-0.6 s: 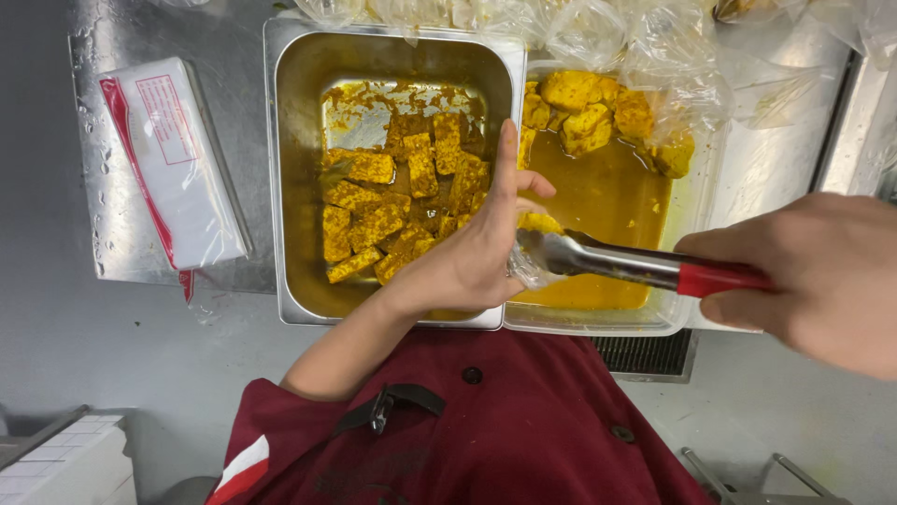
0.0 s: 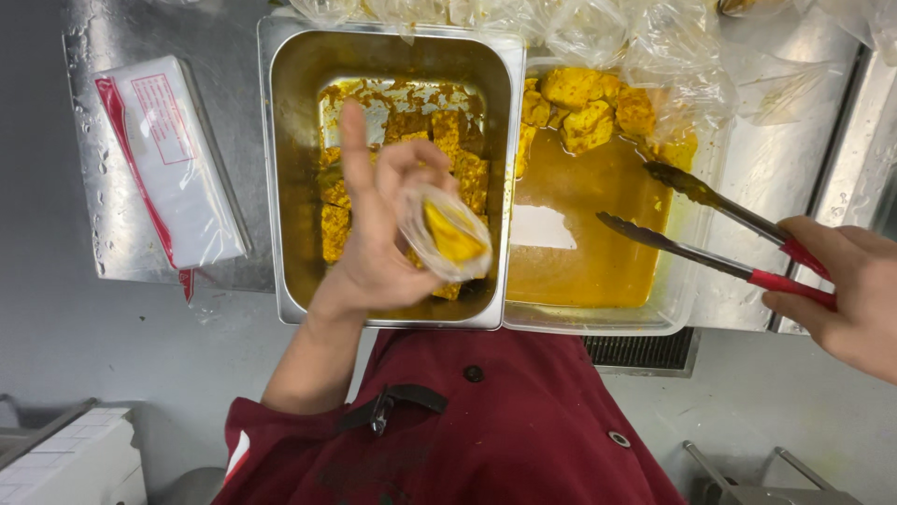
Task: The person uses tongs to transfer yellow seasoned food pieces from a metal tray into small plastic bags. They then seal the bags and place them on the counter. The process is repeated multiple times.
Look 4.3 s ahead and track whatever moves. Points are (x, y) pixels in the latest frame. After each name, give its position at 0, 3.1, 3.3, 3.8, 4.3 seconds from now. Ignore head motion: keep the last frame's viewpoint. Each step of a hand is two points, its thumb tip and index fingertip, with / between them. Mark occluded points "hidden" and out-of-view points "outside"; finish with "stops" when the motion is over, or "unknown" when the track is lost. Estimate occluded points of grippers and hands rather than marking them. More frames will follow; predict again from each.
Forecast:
red-handled metal tongs: (729, 241) (613, 259) (597, 280) (608, 253) (630, 268)
small clear plastic bag: hidden hidden (274, 203) (522, 294) (554, 290)
yellow tofu piece: (526, 149) (526, 149) (526, 149) (526, 149) (551, 152)
right hand: (771, 297)/(787, 234) (612, 315)/(640, 285) (614, 312)/(600, 320) (630, 283)/(602, 288) (653, 305)/(619, 303)

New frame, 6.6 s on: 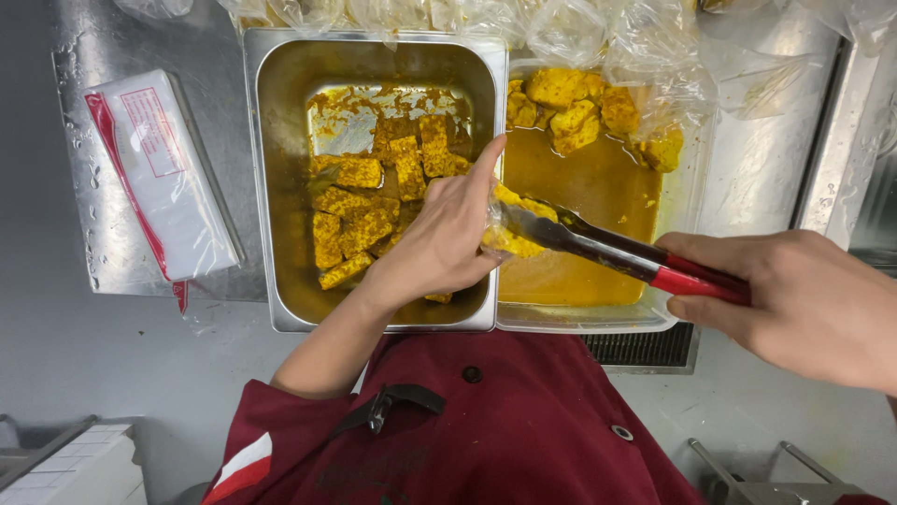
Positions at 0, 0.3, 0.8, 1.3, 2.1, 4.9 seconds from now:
red-handled metal tongs: (624, 255) (602, 252) (550, 244) (593, 215) (456, 211) (448, 179)
small clear plastic bag: (495, 229) (483, 231) (460, 224) (456, 209) (308, 202) hidden
yellow tofu piece: (519, 224) (520, 226) (503, 230) (486, 202) (404, 181) hidden
left hand: (498, 255)/(495, 138) (511, 258)/(473, 119) (504, 266)/(472, 119) (481, 233)/(400, 113) (362, 221)/(155, 97) outside
right hand: (677, 310)/(670, 253) (664, 296)/(653, 242) (649, 289)/(623, 242) (668, 269)/(653, 195) (483, 264)/(496, 197) (469, 240)/(492, 175)

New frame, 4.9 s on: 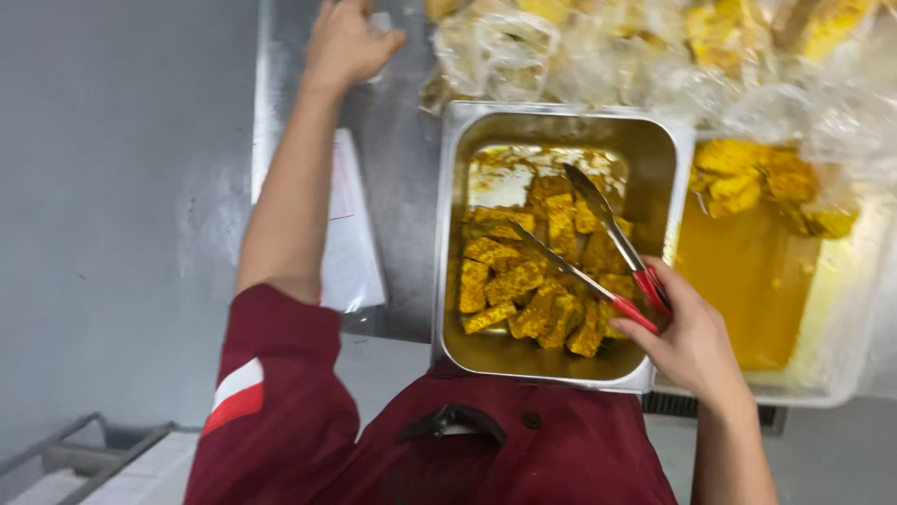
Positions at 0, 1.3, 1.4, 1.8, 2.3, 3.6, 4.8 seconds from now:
red-handled metal tongs: (600, 260) (855, 354) (849, 374) (825, 412) (800, 390) (832, 393) (829, 405)
small clear plastic bag: (376, 28) (602, 375) (609, 378) (720, 390) (752, 412) (808, 420) (820, 417)
yellow tofu piece: (834, 222) (834, 222) (806, 290) (780, 321) (760, 288) (794, 299) (742, 329)
left hand: (401, 31)/(371, 5) (503, 336)/(545, 276) (511, 341)/(551, 284) (614, 355)/(654, 314) (627, 391)/(699, 333) (710, 429)/(734, 326) (722, 397)/(758, 326)
right hand: (618, 326)/(650, 264) (851, 406)/outside (849, 434)/outside (835, 467)/(880, 434) (828, 441)/(797, 416) (845, 448)/(875, 413) (868, 450)/(831, 430)

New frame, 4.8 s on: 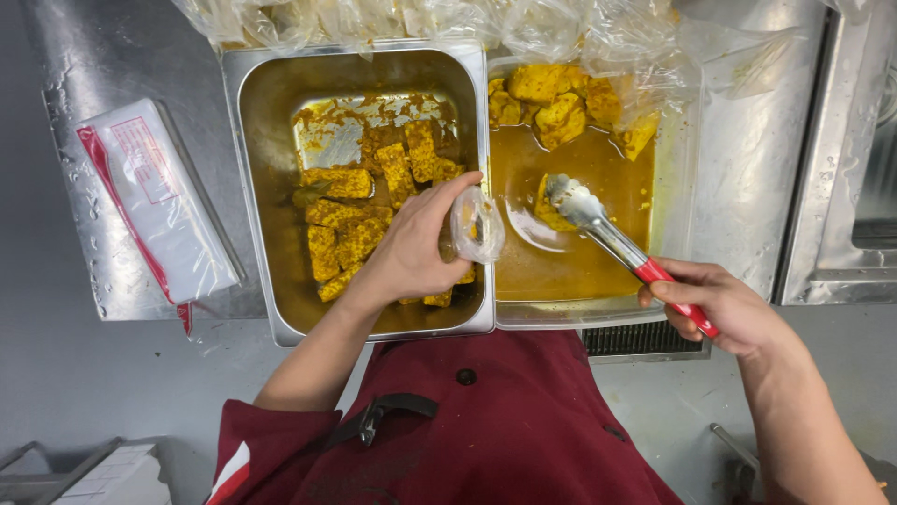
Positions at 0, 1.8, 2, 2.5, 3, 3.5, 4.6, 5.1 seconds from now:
red-handled metal tongs: (626, 252) hidden hidden hidden (689, 237) (660, 187) (695, 212) (668, 132)
small clear plastic bag: (475, 227) (471, 224) (458, 205) outside (108, 21) hidden hidden hidden
yellow tofu piece: (556, 205) hidden hidden (137, 113) (129, 22) hidden hidden hidden
yellow tofu piece: (601, 101) (601, 101) (601, 101) (601, 101) (601, 101) (601, 101) (601, 101) (633, 98)
yellow tofu piece: (636, 135) (636, 135) (636, 135) (636, 135) (636, 135) (636, 135) (636, 135) (673, 117)
crumpled clear plastic bag: (638, 59) (638, 59) (638, 59) (638, 59) (638, 59) (638, 59) hidden (659, 18)
left hand: (470, 253)/(476, 173) (503, 246)/(475, 143) (475, 215)/(467, 133) outside outside outside unknown

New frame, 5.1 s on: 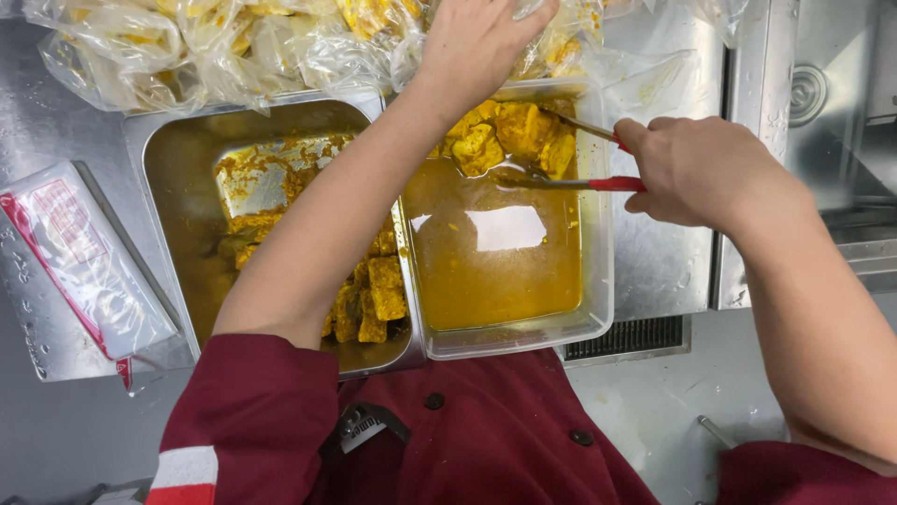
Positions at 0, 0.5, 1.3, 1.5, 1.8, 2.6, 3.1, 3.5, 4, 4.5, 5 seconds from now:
red-handled metal tongs: (577, 157) (612, 208) (569, 177) (564, 126) (539, 111) (529, 128) (583, 218) (604, 262) (600, 227) (639, 198) (592, 218)
yellow tofu piece: (476, 149) (476, 149) (476, 149) (476, 149) (476, 149) (486, 155) (470, 237) stops
yellow tofu piece: (377, 149) (377, 149) (377, 149) (377, 149) (377, 149) (467, 114) (485, 176) stops
yellow tofu piece: (523, 129) (509, 156) (492, 213) (492, 213) (492, 213) (492, 213) (492, 213) (492, 213) (514, 199) (527, 179) (536, 177)
yellow tofu piece: (558, 151) (552, 199) (571, 188) stops
crumpled clear plastic bag: (554, 42) (547, 32) (554, 4) stops
left hand: (511, 29)/outside (509, 28)/outside (270, 171)/(264, 119) (177, 239)/(158, 206) (171, 299)/(157, 277) (191, 305)/(168, 276) (207, 303)/(184, 272) (216, 290)/(196, 261) (229, 289)/(214, 254) (225, 289)/(207, 255) (222, 272)/(216, 259)
right hand: (633, 205)/(634, 143) (662, 258)/(665, 188) (615, 227)/(621, 155) (615, 175)/(616, 108) (595, 153)/(585, 82) (580, 180)/(569, 104) (635, 275)/(632, 195) (650, 328)/(672, 258) (632, 278)/(656, 217) (648, 265)/(687, 192) (615, 279)/(643, 213)

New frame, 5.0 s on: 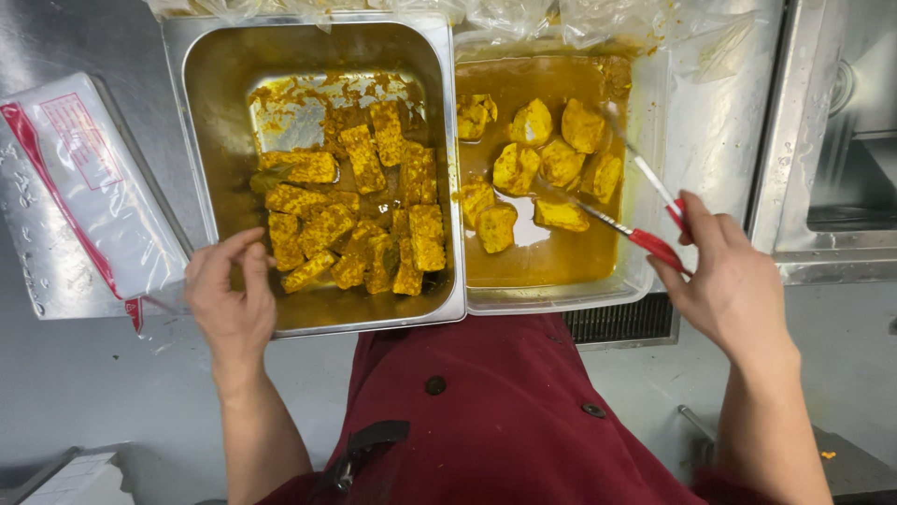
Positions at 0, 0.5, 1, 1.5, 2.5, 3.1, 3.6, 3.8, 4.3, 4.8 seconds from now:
red-handled metal tongs: (634, 201) (587, 219) (651, 248) (643, 235) (647, 251) (615, 222) (604, 187) (438, 218) (349, 238) (264, 257)
left hand: (262, 244)/(258, 230) (269, 240)/(259, 221) (278, 259)/(281, 247) (308, 253)/(303, 245) (280, 239)/(252, 219) (274, 237)/(230, 214) (261, 225)/(222, 203) (248, 229)/(220, 204) (133, 244)/(90, 217) (123, 251)/(116, 242)
right hand: (653, 259)/(685, 195) (616, 281)/(648, 218) (647, 307)/(692, 264) (657, 302)/(686, 252) (678, 317)/(691, 258) (658, 281)/(675, 230) (645, 263)/(655, 193) (490, 281)/(499, 218) (388, 292)/(408, 238) (220, 353)/(201, 317)

